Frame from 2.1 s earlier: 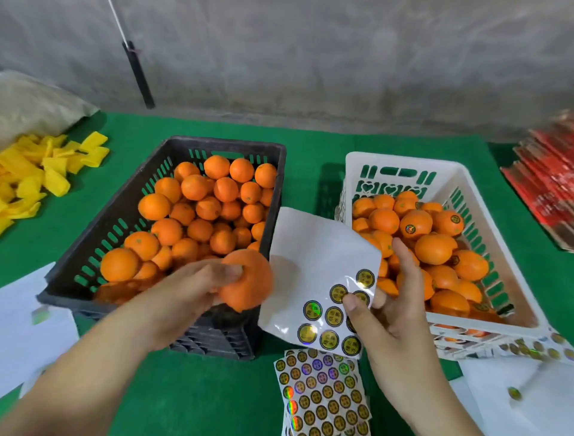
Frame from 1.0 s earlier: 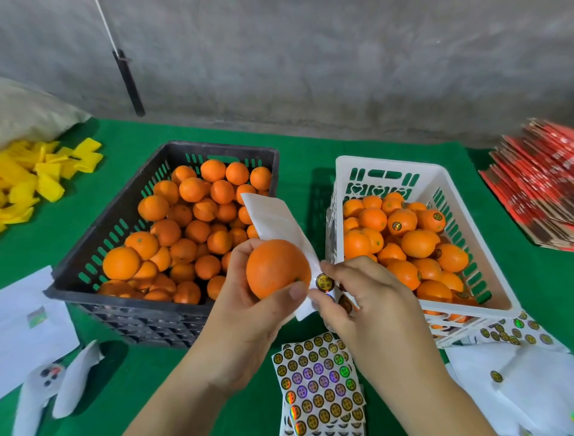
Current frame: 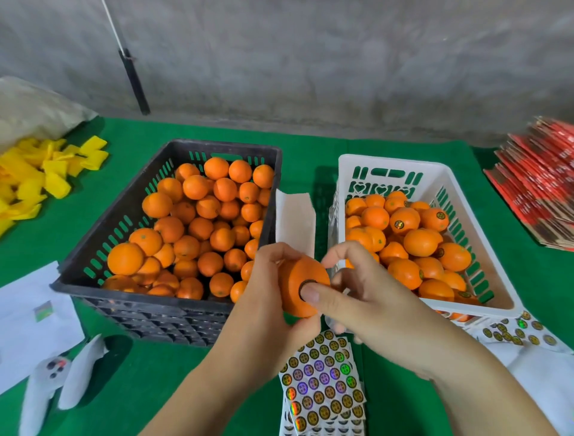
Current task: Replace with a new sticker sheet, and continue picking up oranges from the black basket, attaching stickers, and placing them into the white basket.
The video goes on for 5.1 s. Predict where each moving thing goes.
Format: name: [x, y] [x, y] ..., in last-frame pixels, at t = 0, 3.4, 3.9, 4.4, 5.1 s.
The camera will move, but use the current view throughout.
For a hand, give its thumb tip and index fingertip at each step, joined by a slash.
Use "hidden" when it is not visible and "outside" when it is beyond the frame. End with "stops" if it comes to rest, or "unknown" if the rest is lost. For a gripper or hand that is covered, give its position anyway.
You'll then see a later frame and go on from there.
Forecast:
white sheet of round gold stickers: [295, 229] hidden hidden [322, 250] [304, 256]
orange: hidden hidden hidden [286, 300] [397, 226]

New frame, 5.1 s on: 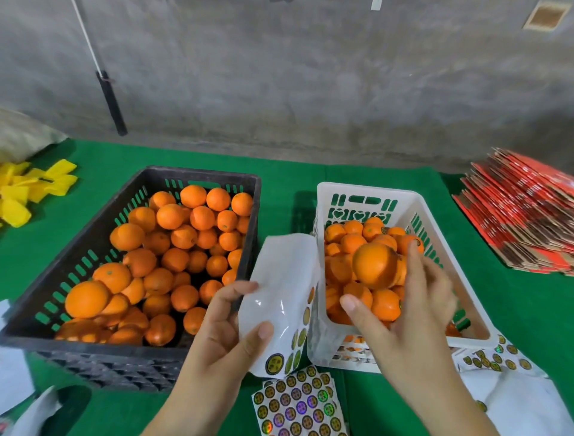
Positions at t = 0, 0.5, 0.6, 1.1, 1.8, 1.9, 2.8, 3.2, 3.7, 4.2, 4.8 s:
white sheet of round gold stickers: [282, 301] [311, 281] [302, 283] [299, 287] [298, 287] [301, 304] [317, 347] [320, 345] [314, 286] [318, 288] [305, 294]
orange: hidden hidden hidden hidden [238, 288] [258, 322] [264, 364] [265, 368] [275, 345] [285, 344] [406, 316]
right hand: [342, 293]/[388, 241] [326, 305]/[320, 312] [319, 306]/[309, 308] [319, 317]/[308, 303] [323, 317]/[326, 278] [318, 320]/[319, 279] [341, 351]/[333, 338] [332, 360]/[340, 347] [290, 358]/[279, 344] [267, 398]/[283, 312] [319, 308]/[318, 324]

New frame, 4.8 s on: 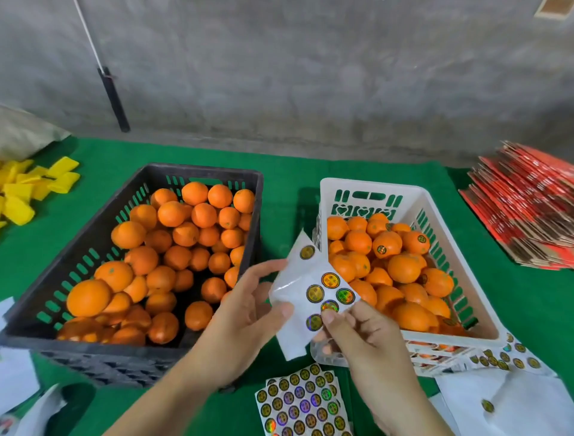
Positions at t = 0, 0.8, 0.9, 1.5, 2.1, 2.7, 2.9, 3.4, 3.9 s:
white sheet of round gold stickers: [308, 295] [308, 300] [312, 299] [322, 297] [314, 311] [328, 381] [325, 381] [323, 377] [314, 394]
orange: [198, 316] [207, 310] [205, 310] [216, 289] [271, 319] hidden hidden [258, 386] [300, 372]
left hand: [288, 304]/[284, 264] [201, 320]/[201, 305] [195, 322]/[212, 293] [212, 297]/[200, 281] [290, 282]/[293, 302] [263, 400]/[274, 310] [273, 401]/[278, 306] [262, 347]/[276, 286] [314, 375]/[284, 312]
right hand: [322, 308]/[321, 326] [334, 319]/[349, 275] [337, 318]/[348, 276] [355, 312]/[368, 272] [344, 331]/[355, 281] [332, 357]/[332, 312] [337, 336]/[329, 308] [340, 343]/[331, 329] [302, 349]/[311, 331]

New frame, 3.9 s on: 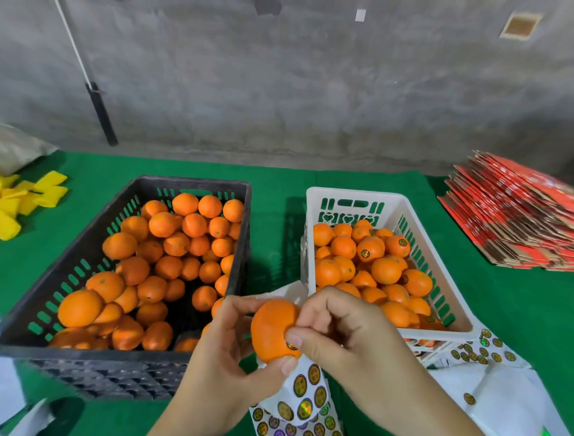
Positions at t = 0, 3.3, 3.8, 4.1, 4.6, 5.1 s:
white sheet of round gold stickers: [298, 378] [298, 316] [292, 305] [289, 300] [285, 292] [321, 261]
right hand: [286, 336]/[294, 321] [342, 347]/[320, 326] unknown

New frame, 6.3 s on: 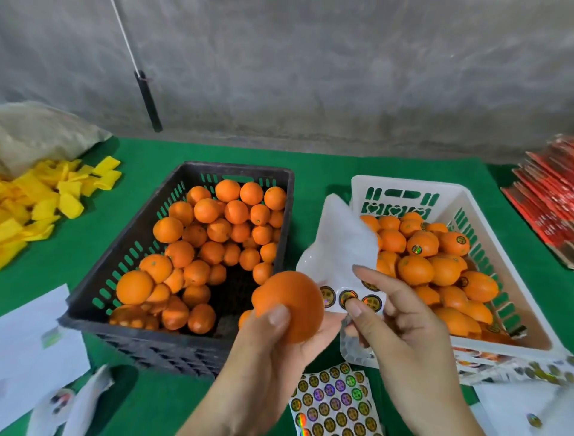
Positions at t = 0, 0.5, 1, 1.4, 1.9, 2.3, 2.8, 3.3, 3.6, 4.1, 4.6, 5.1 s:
white sheet of round gold stickers: [341, 256] [356, 270] [371, 285] [418, 327] [496, 367] [493, 357] [427, 312] [403, 314] [402, 276] [395, 262] [391, 273] [428, 278]
orange: [262, 293] [298, 354] [332, 414] outside outside outside [463, 432] [506, 322] [551, 287] hidden hidden hidden
orange: hidden hidden hidden hidden hidden hidden hidden hidden hidden [209, 318] [223, 305] [363, 318]
right hand: [351, 313]/[355, 268] [397, 356]/[362, 315] [405, 380]/[388, 360] [449, 432]/[425, 371] outside/[503, 397] outside/[543, 367] outside/[438, 378] [471, 349]/[500, 275] [464, 312]/[413, 306] [405, 294]/[391, 276] [390, 309]/[381, 300] [448, 307]/[450, 264]

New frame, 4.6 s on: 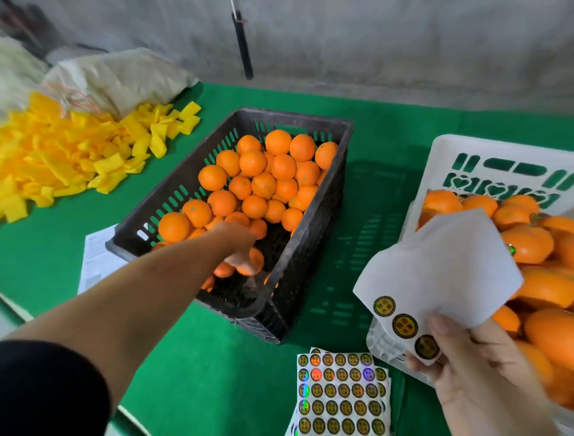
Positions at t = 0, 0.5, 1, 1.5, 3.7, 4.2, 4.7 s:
white sheet of round gold stickers: [438, 277] [472, 309] [495, 340] [444, 360] hidden hidden outside
orange: [249, 261] [345, 333] [400, 370] [416, 403] [529, 190] stops
orange: hidden [273, 293] [273, 293] [273, 293] hidden hidden [545, 394]
left hand: [253, 273]/[240, 256] [328, 421]/[372, 301] outside/[440, 380] outside/[463, 404] unknown
right hand: [421, 323]/[412, 309] [492, 367]/[526, 298] [513, 385]/[511, 369] outside unknown

